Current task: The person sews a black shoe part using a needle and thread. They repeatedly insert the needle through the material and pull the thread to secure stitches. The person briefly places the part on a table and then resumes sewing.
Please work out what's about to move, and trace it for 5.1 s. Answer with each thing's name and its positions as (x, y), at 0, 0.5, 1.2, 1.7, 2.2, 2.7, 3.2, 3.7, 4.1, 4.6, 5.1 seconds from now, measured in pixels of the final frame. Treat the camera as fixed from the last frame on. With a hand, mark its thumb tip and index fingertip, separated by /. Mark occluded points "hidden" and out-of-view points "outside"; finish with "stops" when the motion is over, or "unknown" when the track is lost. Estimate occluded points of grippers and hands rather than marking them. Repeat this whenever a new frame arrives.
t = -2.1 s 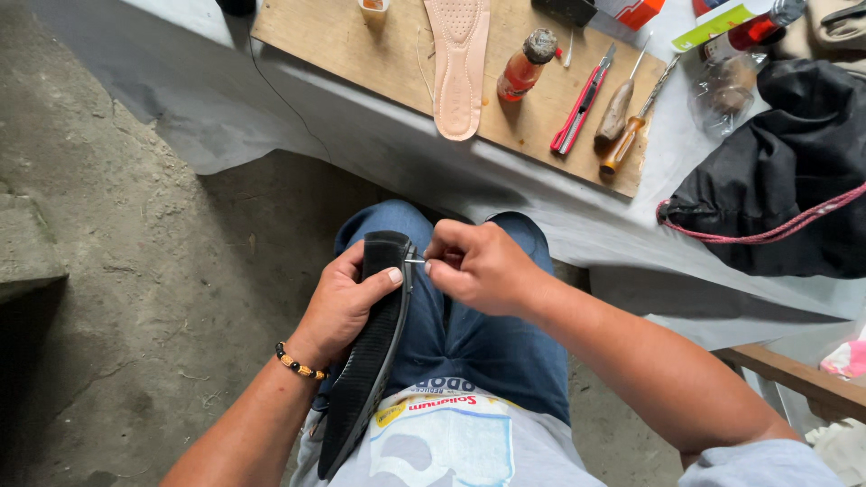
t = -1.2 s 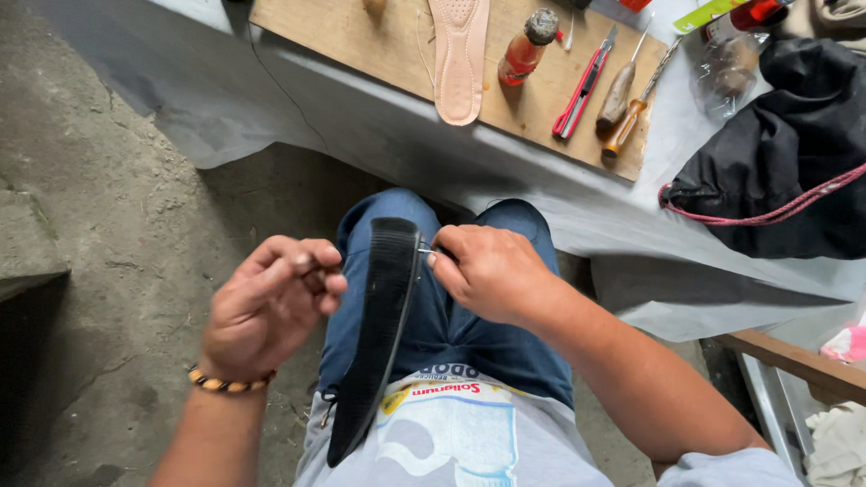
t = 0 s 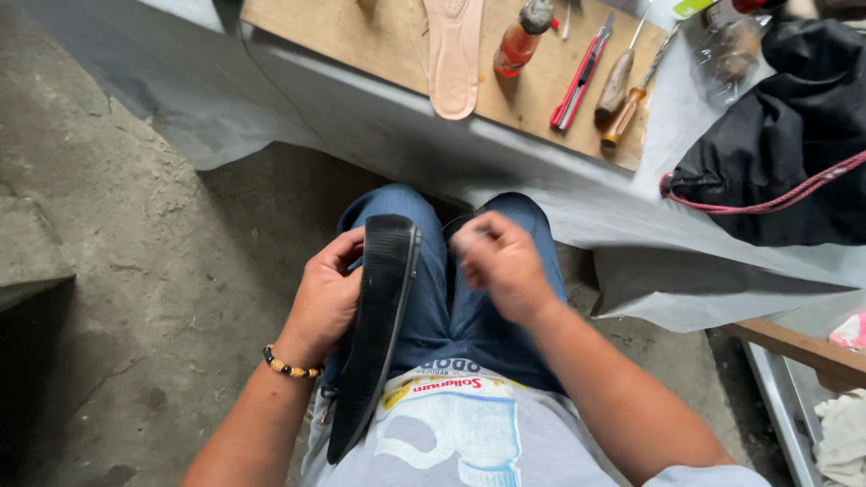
red-handled sewing awl: (467, 238) (446, 254) (450, 247) (452, 252) (533, 261) (710, 194) (429, 266) (423, 259) (439, 250) (449, 268) (445, 265)
left hand: (387, 254)/(384, 228) (354, 250)/(316, 196) (383, 269)/(344, 196) (378, 265)/(363, 205) (368, 262)/(360, 211) (359, 265)/(353, 219) (368, 265)/(374, 244) (330, 266)/(316, 297) (393, 280)/(390, 260) (385, 276)/(382, 267) (386, 277)/(385, 265)
right hand: (456, 236)/(459, 235) (432, 265)/(432, 248) (451, 254)/(443, 243) (454, 257)/(446, 247) (540, 245)/(500, 232) (743, 168)/(732, 113) (385, 274)/(409, 273) (378, 269)/(410, 266) (430, 260)/(428, 244) (444, 275)/(441, 261) (439, 269)/(438, 262)

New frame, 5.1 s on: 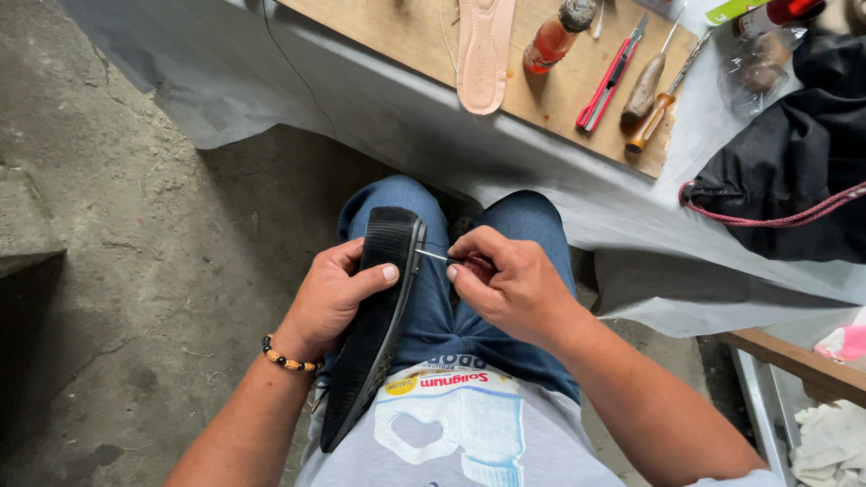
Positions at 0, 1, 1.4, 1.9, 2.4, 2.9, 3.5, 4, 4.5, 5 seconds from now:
red-handled sewing awl: (463, 264) (430, 252) (424, 251) (438, 248) (442, 245) (439, 248) (436, 251) (457, 242) stops
left hand: (401, 272)/(399, 260) (401, 266)/(397, 254) (399, 268)/(398, 249) (316, 270)/(330, 273) (391, 260)/(395, 241) (393, 254)/(392, 224) (279, 236)/(270, 212) (386, 260)/(347, 195) (382, 258)/(352, 199) (383, 258)/(361, 200)
right hand: (457, 267)/(457, 260) (426, 258)/(438, 252) (424, 265)/(427, 250) (435, 258)/(446, 258) (424, 256)/(455, 254) (468, 238)/(461, 249) (401, 260)/(419, 251) (454, 251)/(448, 235) stops

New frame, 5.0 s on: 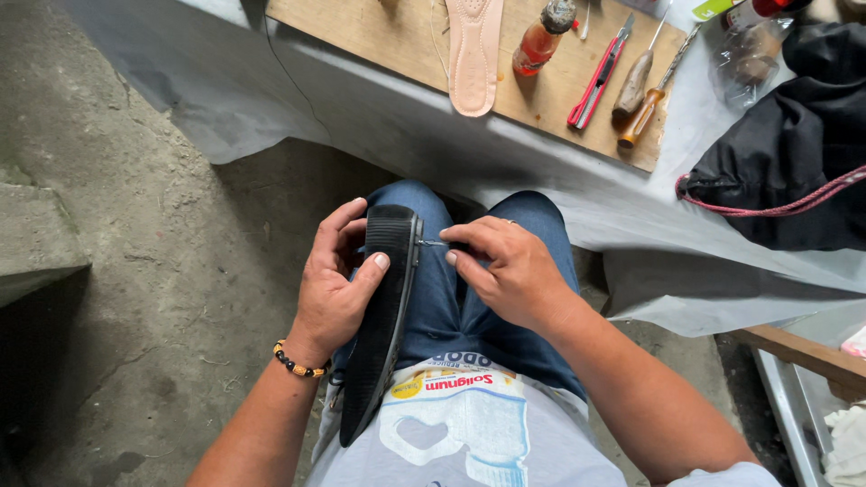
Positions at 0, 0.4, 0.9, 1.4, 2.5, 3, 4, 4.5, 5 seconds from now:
red-handled sewing awl: (453, 245) (467, 251) (759, 204) hidden (460, 241) (450, 244) (457, 263) (445, 255) (432, 246)
black sewing thread: hidden hidden (594, 177) (522, 232) hidden hidden hidden hidden hidden
left hand: (382, 258)/(360, 203) (378, 255)/(364, 203) (378, 256)/(363, 208) (370, 251)/(375, 250) (378, 246)/(369, 233) (379, 254)/(362, 256) (400, 277)/(396, 262) (407, 272)/(403, 259) (404, 272)/(405, 252)
right hand: (449, 252)/(441, 238) (472, 256)/(455, 248) (815, 184)/(848, 102) (569, 210)/(564, 204) (429, 244)/(427, 243) (423, 240)/(421, 246) (450, 272)/(450, 254) (441, 259)/(455, 256) (426, 258)/(444, 255)

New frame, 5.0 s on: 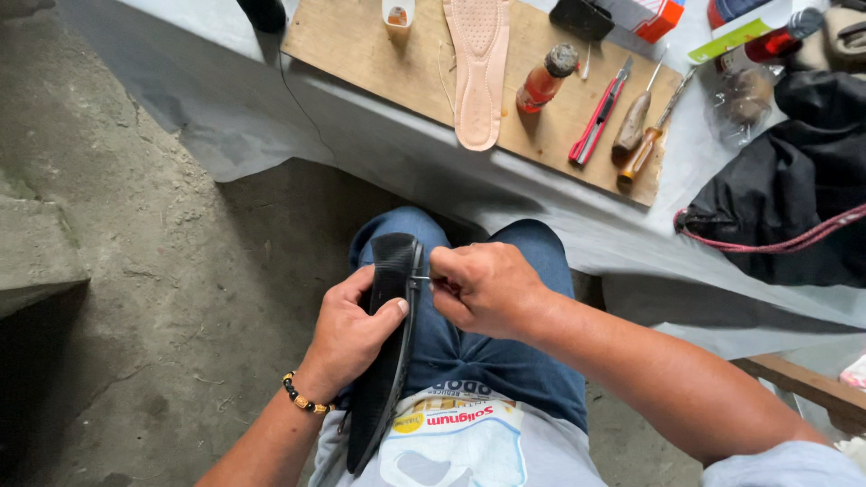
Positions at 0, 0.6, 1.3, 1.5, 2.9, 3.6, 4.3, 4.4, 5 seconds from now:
red-handled sewing awl: (433, 279) (442, 277) (424, 279) (425, 275) (431, 278) (448, 272) (479, 293) (516, 284) (475, 283)
left hand: (405, 303)/(407, 284) (381, 273)/(387, 260) (401, 288)/(404, 277) (385, 288)/(389, 282) (369, 276)/(350, 262) (387, 284)/(380, 258) (380, 280)/(379, 264) (377, 279)/(377, 269) (383, 290)/(379, 291)
right hand: (427, 290)/(445, 288) (429, 292)/(442, 271) (418, 289)/(439, 286) (412, 284)/(443, 280) (392, 300)/(412, 280) (446, 278)/(438, 263) (478, 283)/(459, 278) (531, 276)/(503, 267) (454, 285)/(449, 246)

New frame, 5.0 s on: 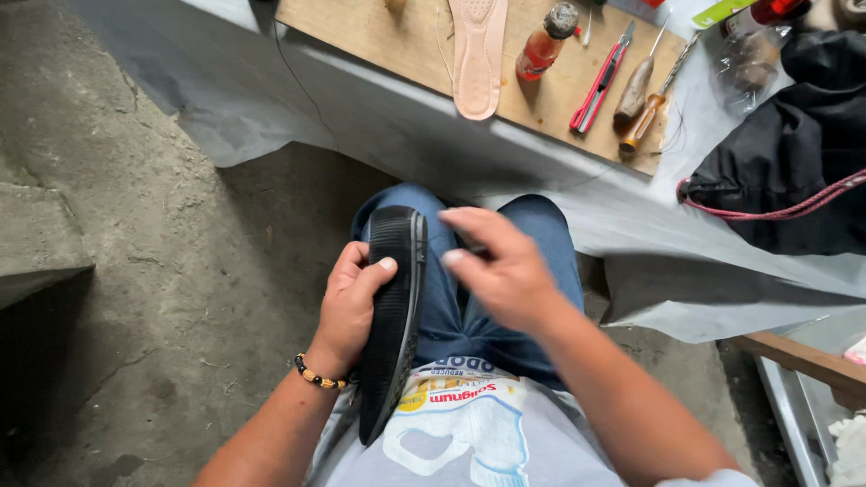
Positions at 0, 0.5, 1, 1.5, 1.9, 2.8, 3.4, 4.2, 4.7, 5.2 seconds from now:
red-handled sewing awl: (476, 252) (460, 258) (457, 259) (464, 255) (458, 268) (446, 264) (428, 263) (432, 259) (423, 254) (428, 245)
left hand: (385, 263)/(381, 264) (318, 257)/(327, 275) (397, 263)/(384, 256) (369, 241)/(373, 240) (408, 283)/(406, 263) (406, 281)/(405, 271) (404, 277)/(407, 256) (345, 280)/(345, 282) (376, 259)/(379, 239) (321, 275)/(335, 270)
right hand: (456, 254)/(450, 214) (436, 258)/(433, 254) (434, 260)/(433, 259) (440, 261)/(440, 237) (462, 276)/(445, 252) (436, 274)/(450, 268) (422, 270)/(437, 267) (428, 262)/(441, 261) (420, 256)/(430, 263) (421, 256)/(442, 261)

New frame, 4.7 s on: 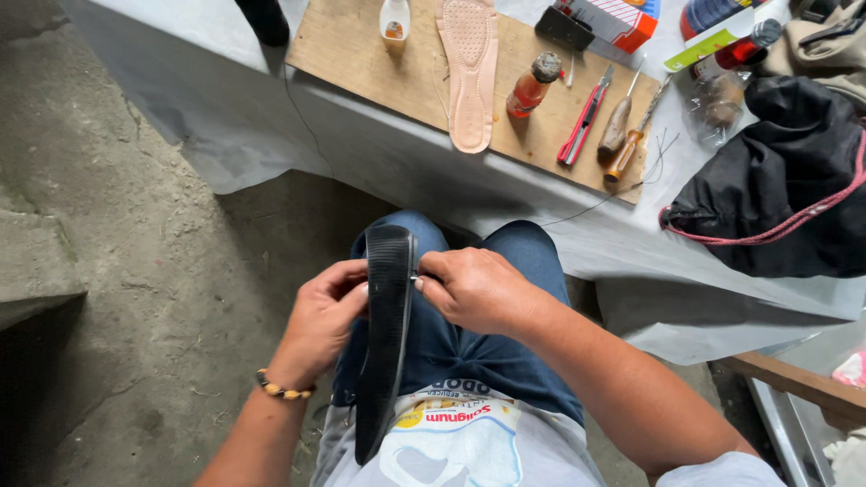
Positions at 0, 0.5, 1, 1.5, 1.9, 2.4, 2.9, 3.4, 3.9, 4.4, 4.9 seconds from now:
red-handled sewing awl: (421, 277) (425, 268) (425, 268) (423, 267) (439, 273) (436, 279) (433, 283) (439, 270) (440, 269) (454, 273) (679, 226)
left hand: (375, 283)/(377, 263) (323, 299)/(336, 293) (365, 295)/(369, 281) (394, 281)/(399, 271) (398, 289)/(400, 281) (361, 267)/(365, 292) (290, 281)/(281, 266) (389, 288)/(347, 229) (383, 286)/(366, 235) (385, 284)/(368, 236) (383, 288)/(354, 259)
right hand: (418, 280)/(427, 286) (419, 280)/(439, 285) (420, 278)/(436, 287) (417, 279)/(431, 286) (417, 277)/(451, 278) (464, 254)/(455, 265) (389, 311)/(412, 289) (429, 278)/(426, 265) (438, 276)/(428, 260) (451, 281)/(441, 269) (680, 209)/(668, 164)

